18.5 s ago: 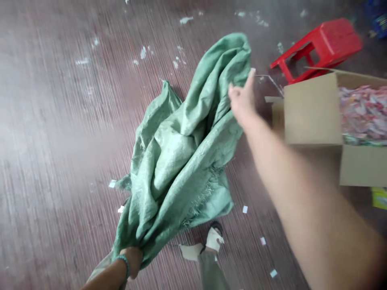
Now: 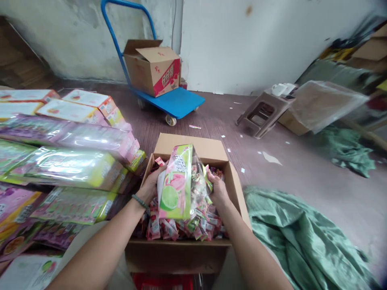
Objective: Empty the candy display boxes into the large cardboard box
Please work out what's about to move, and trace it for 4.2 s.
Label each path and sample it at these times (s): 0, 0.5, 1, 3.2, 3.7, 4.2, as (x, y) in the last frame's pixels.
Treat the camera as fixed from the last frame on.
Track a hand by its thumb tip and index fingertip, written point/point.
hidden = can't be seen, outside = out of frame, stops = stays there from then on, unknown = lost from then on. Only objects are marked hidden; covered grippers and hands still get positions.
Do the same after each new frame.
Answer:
green and pink candy display box: (180, 182) (187, 185) (186, 160) hidden hidden hidden
green and pink candy display box: (30, 272) (30, 272) (30, 272) outside (23, 278) outside
left hand: (171, 168)/(175, 167) (169, 166)/(172, 164) (167, 166)/(167, 157) (16, 278)/outside (57, 252)/(20, 289) outside
right hand: (208, 172)/(210, 174) (208, 176)/(206, 175) (193, 189)/(208, 167) unknown

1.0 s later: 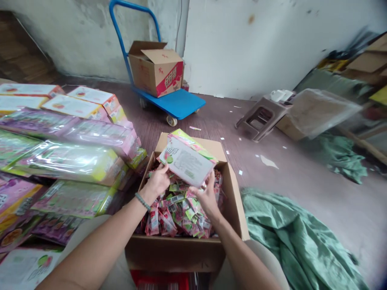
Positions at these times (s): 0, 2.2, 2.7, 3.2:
green and pink candy display box: (30, 269) outside (19, 271) outside
left hand: (168, 164)/(168, 156) (15, 269)/outside (55, 246)/(15, 283) outside

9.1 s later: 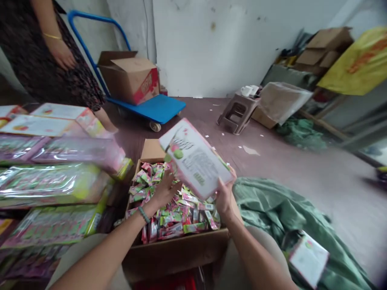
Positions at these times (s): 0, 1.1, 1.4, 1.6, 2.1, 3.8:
green and pink candy display box: (195, 159) (168, 186) (178, 183) (210, 187) (300, 199) hidden
right hand: (219, 179)/(226, 166) (197, 176)/(200, 170) (201, 178)/(206, 169) unknown

